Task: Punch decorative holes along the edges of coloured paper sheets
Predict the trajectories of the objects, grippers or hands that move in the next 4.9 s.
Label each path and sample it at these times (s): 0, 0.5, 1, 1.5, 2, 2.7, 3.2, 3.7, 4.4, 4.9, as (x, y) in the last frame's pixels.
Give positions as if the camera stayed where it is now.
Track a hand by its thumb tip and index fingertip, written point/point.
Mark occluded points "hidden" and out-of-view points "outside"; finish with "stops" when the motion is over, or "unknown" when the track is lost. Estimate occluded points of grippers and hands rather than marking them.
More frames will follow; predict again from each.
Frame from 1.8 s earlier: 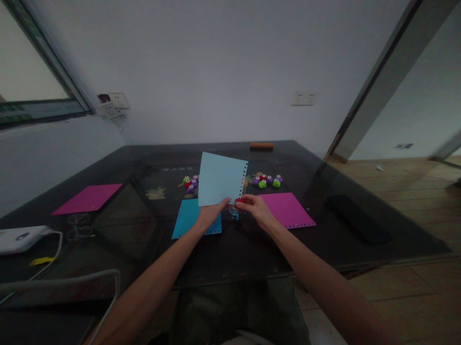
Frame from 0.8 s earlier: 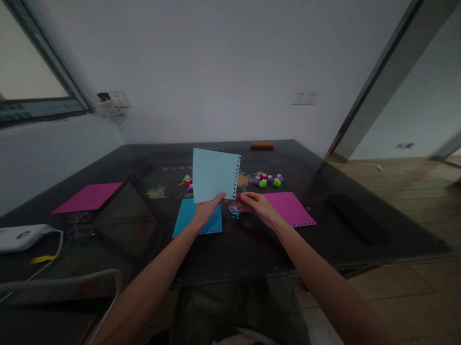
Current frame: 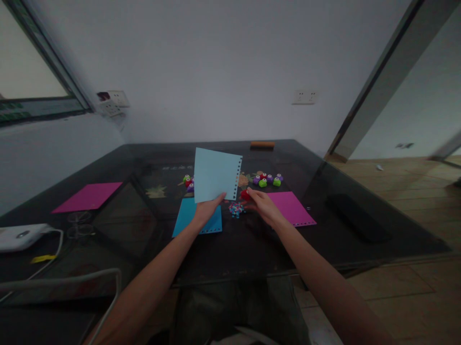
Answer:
pale blue paper sheet: (217, 175) (220, 175) (218, 174) (221, 176) (223, 178) (224, 179) (231, 179) (248, 192) (255, 190) (286, 187)
red craft punch: (246, 195) (245, 196) (250, 188) (276, 179) (274, 183) stops
left hand: (223, 193)/(224, 196) (224, 194)/(223, 202) (224, 193)/(222, 196) (225, 195)/(223, 197) (226, 196)/(225, 198) (227, 197)/(226, 197) (228, 197)/(227, 202) (233, 202)/(233, 206) (234, 196)/(233, 195) (263, 193)/(261, 188)
right hand: (247, 189)/(243, 195) (244, 194)/(242, 191) (245, 192)/(246, 185) (272, 181)/(273, 177) (272, 186)/(272, 181) (271, 184)/(270, 176) (275, 182)/(272, 179) (266, 193)/(264, 190) (273, 189)/(272, 188) (300, 188)/(301, 184)

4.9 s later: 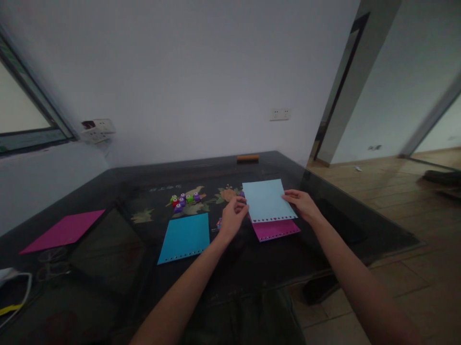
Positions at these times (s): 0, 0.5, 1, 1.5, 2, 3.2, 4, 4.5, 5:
pale blue paper sheet: (267, 199) (274, 214) (272, 217) (272, 220) stops
left hand: (247, 207)/(245, 203) (250, 221)/(255, 216) (257, 233)/(259, 224) (257, 234)/(259, 225) (257, 234)/(259, 225) (183, 214)/(187, 211) (182, 234)/(183, 216) (183, 234)/(183, 216) (178, 225)/(182, 215)
right hand: (281, 198)/(283, 195) (286, 207)/(285, 205) (283, 210)/(283, 208) (285, 210)/(285, 207) (285, 209)/(285, 206) (253, 203)/(252, 201) (196, 230)/(200, 214) stops

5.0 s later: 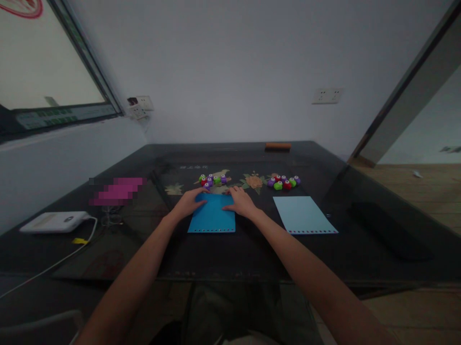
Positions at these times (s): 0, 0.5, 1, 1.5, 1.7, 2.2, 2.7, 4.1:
bright blue paper sheet: (213, 212) (212, 209) (217, 198) (267, 184) stops
left hand: (206, 201)/(210, 193) (204, 193)/(202, 188) (203, 181)/(199, 180) (247, 190)/(246, 196) (245, 193)/(244, 199) (244, 192)/(243, 198) (244, 192)/(242, 200) (218, 179)/(221, 183)
right hand: (224, 209)/(226, 194) (225, 201)/(229, 191) (230, 198)/(232, 201) (277, 186)/(275, 188) (276, 188)/(272, 188) (272, 193)/(269, 189) stops

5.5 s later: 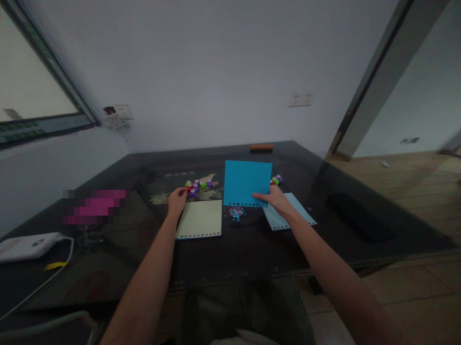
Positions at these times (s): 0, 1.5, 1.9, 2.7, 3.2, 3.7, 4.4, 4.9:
bright blue paper sheet: (247, 184) (247, 184) (249, 182) (256, 175) stops
red craft punch: (187, 190) (180, 186) (188, 173) (229, 198) stops
left hand: (186, 192)/(189, 190) (186, 186)/(183, 184) (193, 173)/(192, 169) (233, 195)/(233, 194) stops
right hand: (253, 196)/(253, 188) (253, 195)/(252, 188) (255, 193)/(254, 185) (259, 188)/(259, 180) (260, 186)/(262, 178) (260, 186)/(261, 178) (259, 186)/(261, 178) (259, 187)/(259, 181)

